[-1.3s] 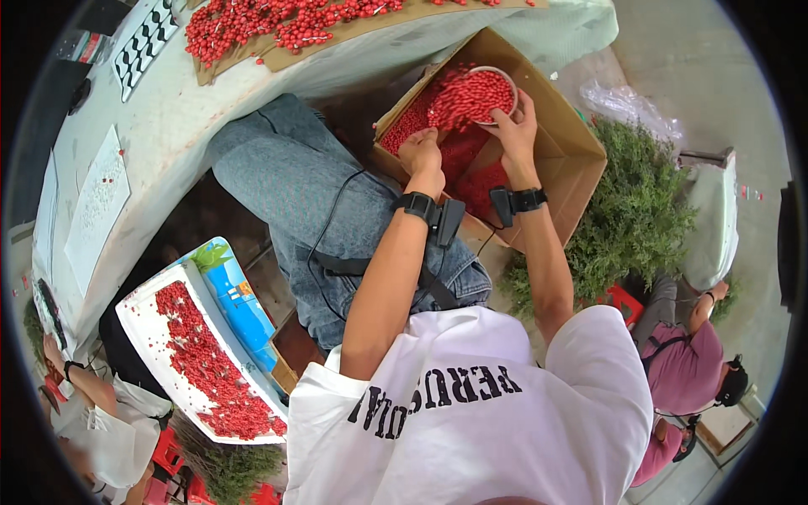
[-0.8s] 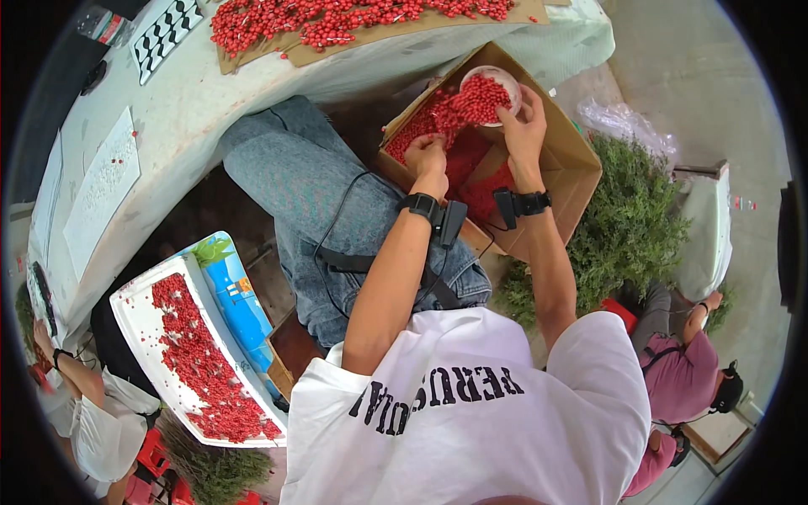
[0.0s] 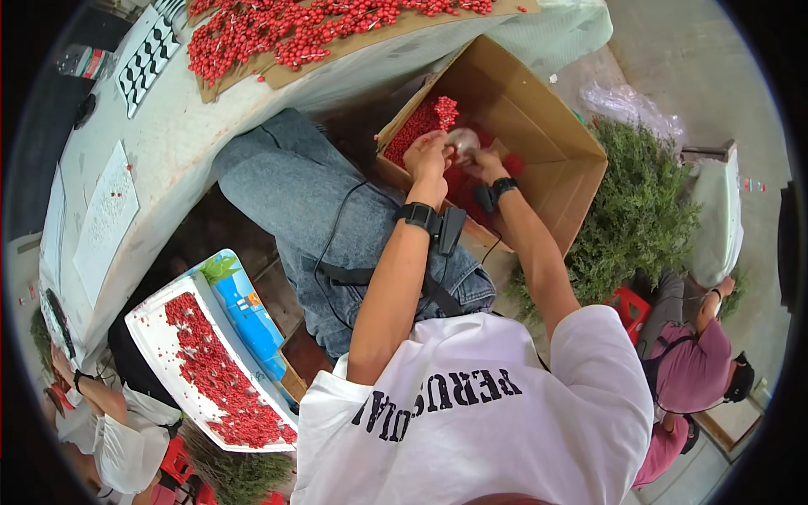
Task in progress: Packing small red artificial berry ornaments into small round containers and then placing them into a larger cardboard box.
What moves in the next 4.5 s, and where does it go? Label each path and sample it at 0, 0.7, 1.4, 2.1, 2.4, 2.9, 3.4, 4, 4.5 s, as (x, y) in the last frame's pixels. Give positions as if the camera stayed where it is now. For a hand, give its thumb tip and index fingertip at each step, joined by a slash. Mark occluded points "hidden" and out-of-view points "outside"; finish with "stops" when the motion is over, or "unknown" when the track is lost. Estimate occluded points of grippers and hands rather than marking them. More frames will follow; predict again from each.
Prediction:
small round clear plastic container: (463, 144) (455, 174) (455, 174) (455, 174) (455, 174) (455, 174) (455, 174) (455, 174) hidden
red artificial berry sprig: (446, 112) (450, 106) (450, 99) outside outside outside outside outside hidden
left hand: (445, 134)/(442, 131) (442, 130)/(442, 127) (454, 128)/(456, 123) (457, 133)/(457, 149) (450, 132)/(453, 149) (453, 133)/(456, 149) (458, 136)/(458, 145) (459, 134)/(460, 142) (460, 123)/(466, 132)
right hand: (466, 149)/(469, 145) (462, 143)/(465, 137) (463, 138)/(469, 132) outside outside outside outside outside (581, 62)/(581, 53)

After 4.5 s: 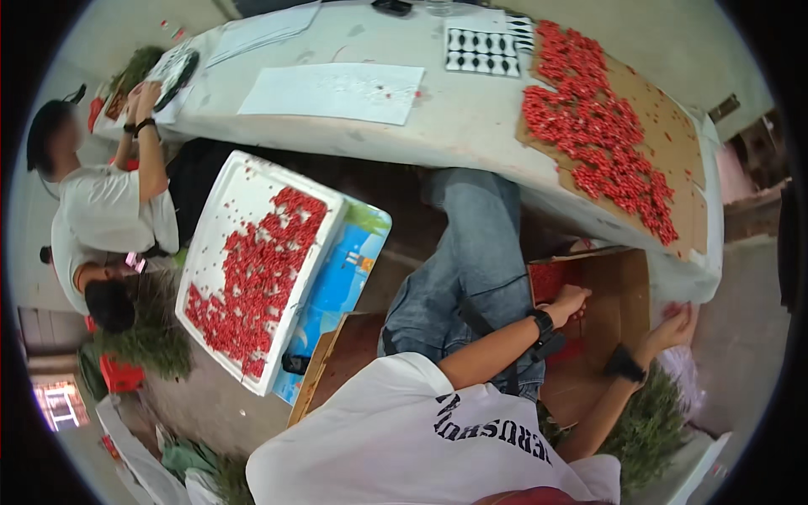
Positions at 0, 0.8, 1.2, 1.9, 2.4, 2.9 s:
left hand: (588, 290)/(587, 299) (592, 272)/(594, 292) (583, 273)/(592, 287) (567, 274)/(560, 270) (569, 276)/(561, 263) (567, 277)/(556, 273)
right hand: (682, 306)/(685, 300) (598, 265)/(599, 256) (567, 268)/(566, 264) (571, 260)/(559, 257) stops

